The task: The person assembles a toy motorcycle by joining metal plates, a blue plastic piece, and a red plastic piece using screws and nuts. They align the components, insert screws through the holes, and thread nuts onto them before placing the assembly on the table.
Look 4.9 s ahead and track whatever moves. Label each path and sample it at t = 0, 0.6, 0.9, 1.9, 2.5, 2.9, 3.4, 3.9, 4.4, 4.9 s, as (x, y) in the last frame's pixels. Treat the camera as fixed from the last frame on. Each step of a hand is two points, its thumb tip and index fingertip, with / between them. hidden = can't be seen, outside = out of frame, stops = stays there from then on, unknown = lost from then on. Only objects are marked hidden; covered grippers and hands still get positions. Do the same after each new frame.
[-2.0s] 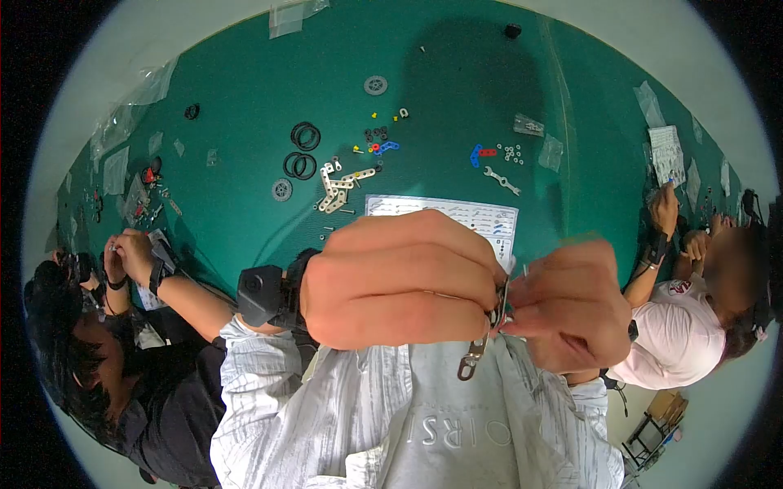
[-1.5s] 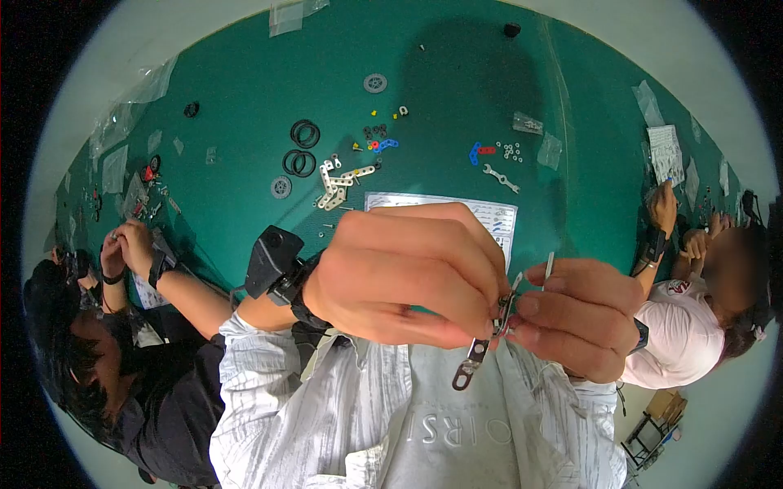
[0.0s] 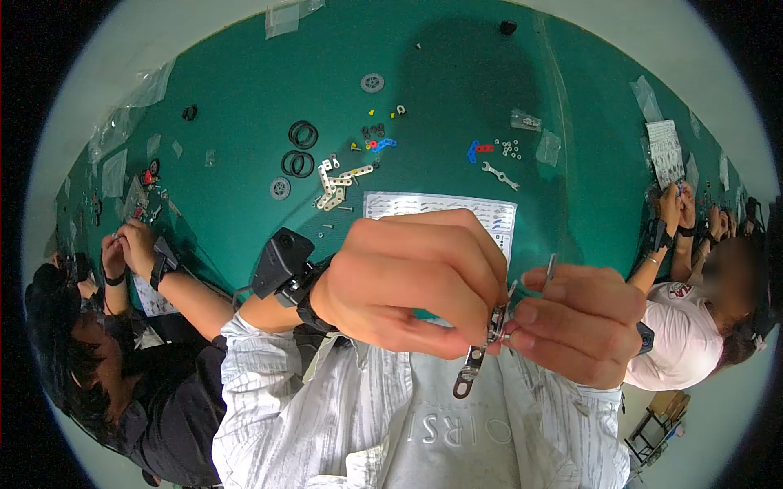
metal toy motorcycle frame assembly with red and blue plates: (492, 330) (499, 325) (497, 325) (493, 284) (491, 299) (497, 295) (494, 283) (496, 270) (494, 246) (497, 256)
L-shaped metal screwdriver key: (549, 271) (551, 269) (549, 271) (511, 324) (502, 349) (538, 272) (527, 254) (508, 242) (515, 283) (536, 270)
left hand: (480, 347)/(480, 334) (482, 342)/(490, 326) (484, 341)/(482, 327) (459, 309)/(474, 292) (480, 314)/(476, 294) (470, 313)/(483, 302) (460, 309)/(474, 295) (472, 290)/(486, 276) (471, 268)/(482, 254) (480, 276)/(491, 259)
right hand: (509, 317)/(520, 328) (514, 326)/(521, 328) (510, 326)/(521, 321) (504, 313)/(518, 292) (504, 315)/(507, 308) (510, 296)/(543, 263) (505, 309)/(513, 285) (509, 276)/(512, 266) (514, 279)/(517, 259) (512, 273)/(521, 253)

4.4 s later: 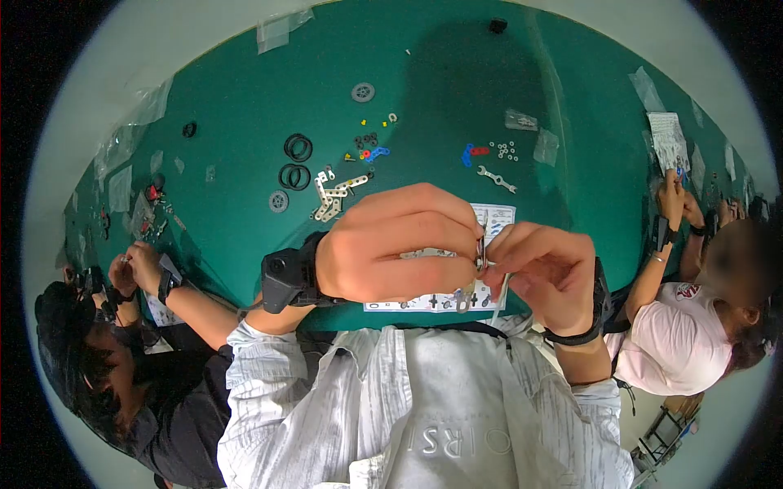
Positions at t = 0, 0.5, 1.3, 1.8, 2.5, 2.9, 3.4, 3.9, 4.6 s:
metal toy motorcycle frame assembly with red and blue plates: (478, 257) (482, 267) (489, 270) (490, 277) (498, 257) (493, 255) (495, 271) (476, 261) (473, 231)
L-shaped metal screwdriver key: (503, 293) (525, 279) (537, 261) (488, 299) (517, 229) (523, 234) (523, 237) (505, 243) (472, 242)
left hand: (456, 280)/(465, 266) (465, 287)/(474, 271) (468, 286)/(476, 278) (467, 293)/(473, 283) (477, 270)/(484, 266) (475, 266)/(484, 256) (482, 278)/(494, 272) (474, 266)/(471, 259) (460, 236)/(467, 226)
right hand: (503, 289)/(504, 270) (501, 283)/(509, 263) (503, 287)/(521, 265) (501, 291)/(517, 270) (510, 254)/(518, 213) (511, 267)/(516, 240) (519, 276)/(521, 260) (505, 242)/(512, 237) (488, 236)/(488, 224)

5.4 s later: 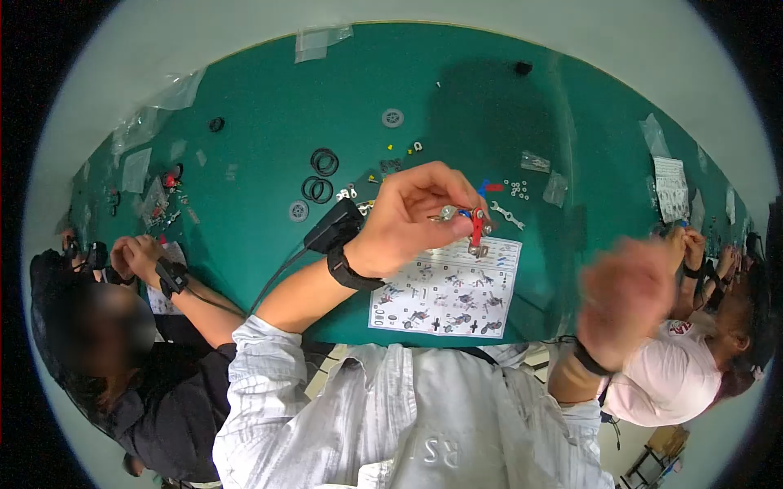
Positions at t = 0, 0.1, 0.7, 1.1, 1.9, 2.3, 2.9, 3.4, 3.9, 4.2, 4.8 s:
metal toy motorcycle frame assembly with red and blue plates: (473, 225) (470, 221) (464, 190) (455, 186) (479, 201) (479, 200) (472, 204) (479, 207) (474, 214) (474, 211) (483, 220)
L-shaped metal screwdriver key: hidden hidden hidden hidden hidden hidden hidden hidden (513, 232) (503, 224) (488, 216)
left hand: (468, 229)/(457, 208) (461, 228)/(451, 206) (458, 173)/(469, 166) (453, 173)/(467, 166) (475, 203)/(480, 184) (472, 204)/(476, 183) (467, 200)/(472, 182) (474, 204)/(482, 193) (477, 224)/(479, 202) (472, 218)/(473, 199) (472, 222)/(476, 209)
right hand: (618, 270)/(626, 262) (707, 425)/(726, 383) (661, 469)/(674, 456) (595, 273)/(594, 258) (486, 210)/(493, 198) (489, 211)/(492, 203) (482, 218)/(485, 211) (488, 221)/(491, 216) (501, 207)/(502, 195) (496, 207)/(493, 200) (494, 210)/(487, 205)

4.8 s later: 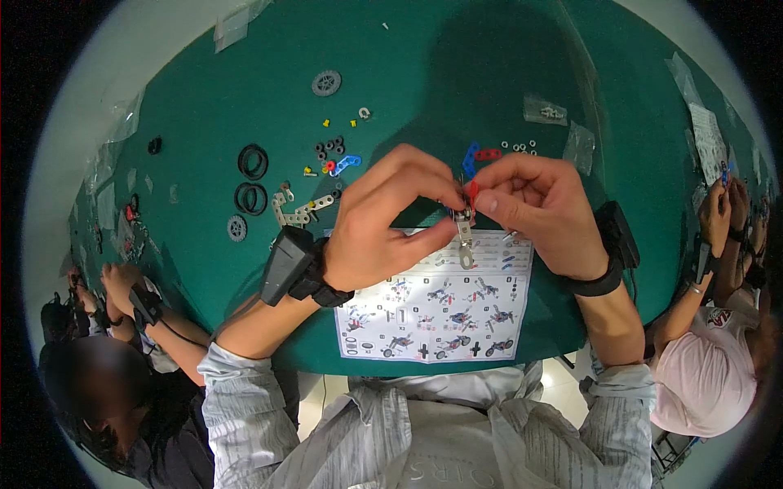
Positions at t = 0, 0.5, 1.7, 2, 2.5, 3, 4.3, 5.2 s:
metal toy motorcycle frame assembly with red and blue plates: (466, 218) (440, 190) (442, 252) (449, 254) (467, 260) (434, 212) (451, 225) (459, 232)
L-shaped metal screwdriver key: (478, 206) (460, 198) (459, 252) (465, 241) (483, 223) (493, 198) (517, 229) (510, 239)
left hand: (450, 219)/(451, 201) (443, 205)/(442, 176) (428, 244)/(440, 243) (438, 250)/(448, 243) (458, 289)/(474, 228) (428, 179)/(430, 156) (449, 229)/(456, 202) (454, 243)/(467, 211)
right hand: (481, 201)/(470, 191) (474, 201)/(479, 201) (476, 257)/(476, 246) (481, 247)/(482, 235) (494, 231)/(500, 214) (490, 206)/(495, 189) (482, 241)/(482, 204) (467, 261)/(485, 231)

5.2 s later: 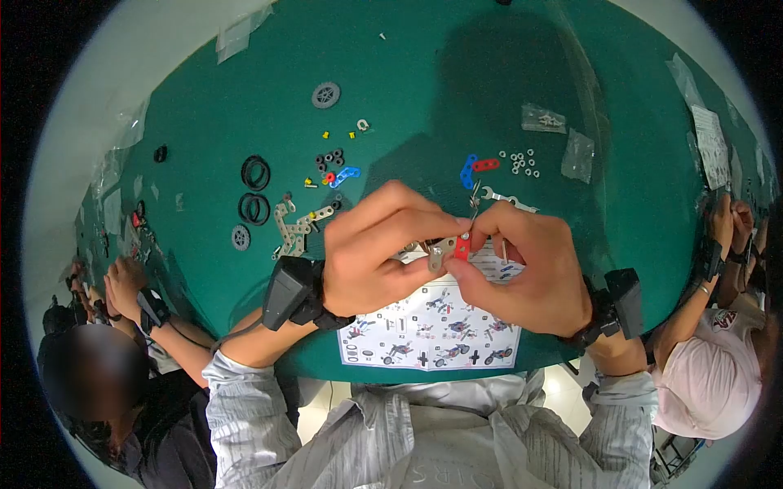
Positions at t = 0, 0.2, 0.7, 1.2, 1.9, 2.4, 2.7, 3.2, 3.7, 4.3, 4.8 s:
metal toy motorcycle frame assembly with red and blue plates: (454, 244) (455, 239) (452, 232) (442, 236) (468, 286) (477, 289) (452, 273) (456, 241) (462, 244) (458, 207) (451, 201)
L-shaped metal screwdriver key: (504, 251) (512, 249) (511, 221) (477, 201) (477, 264) (480, 265) (480, 243) (474, 234) (475, 217) (508, 211) (479, 204)
left hand: (449, 255)/(461, 225) (445, 248)/(456, 219) (449, 240)/(452, 215) (448, 241)/(442, 227) (448, 305)/(443, 287) (447, 301)/(457, 283) (451, 290)/(453, 287) (446, 236)/(452, 218) (446, 236)/(453, 222) (442, 214)/(451, 199) (437, 200)/(463, 198)
right hand: (462, 273)/(479, 244) (472, 263)/(489, 239) (519, 215)/(512, 221) (486, 214)/(481, 207) (491, 261)/(492, 263) (491, 263)/(490, 263) (492, 242)/(488, 246) (488, 232)/(484, 246) (491, 212)/(481, 231) (512, 181)/(490, 204) (484, 225)/(482, 209)

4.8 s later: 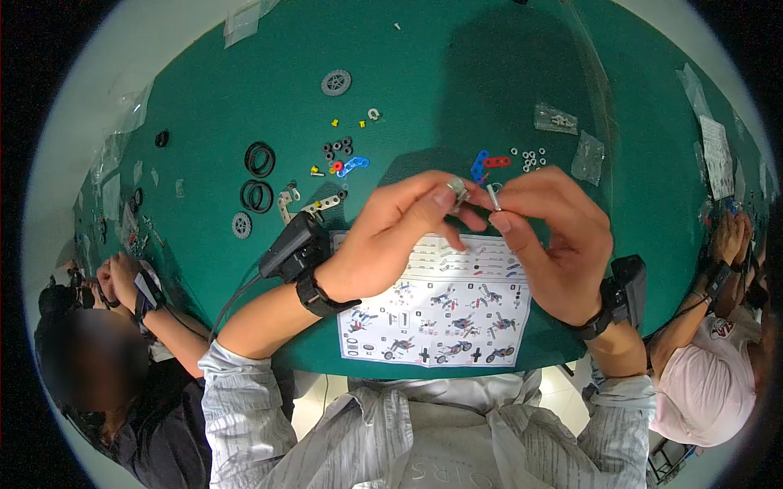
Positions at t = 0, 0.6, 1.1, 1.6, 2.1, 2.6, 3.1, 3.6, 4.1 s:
metal toy motorcycle frame assembly with red and blue plates: (464, 196) (432, 189) (461, 216) (453, 212) (455, 221) (462, 225) (459, 227) (461, 235) (456, 244)
L-shaped metal screwdriver key: (494, 199) (480, 221) (482, 235) (483, 211) (479, 221) (483, 229) (481, 225) (480, 236) (478, 245)
left hand: (451, 193)/(475, 193) (438, 201)/(444, 189) (465, 235)/(466, 224) (457, 215)/(461, 211) (465, 227)/(465, 220) (467, 241)/(466, 224) (467, 248)/(456, 223) (464, 244)/(459, 229) (465, 258)/(462, 242)
right hand: (497, 221)/(496, 205) (483, 228)/(488, 210) (491, 230)/(493, 218) (496, 219)/(499, 205) (492, 232)/(495, 218) (501, 234)/(497, 223) (501, 230)/(497, 221) (504, 252)/(493, 230) (511, 265)/(493, 235)

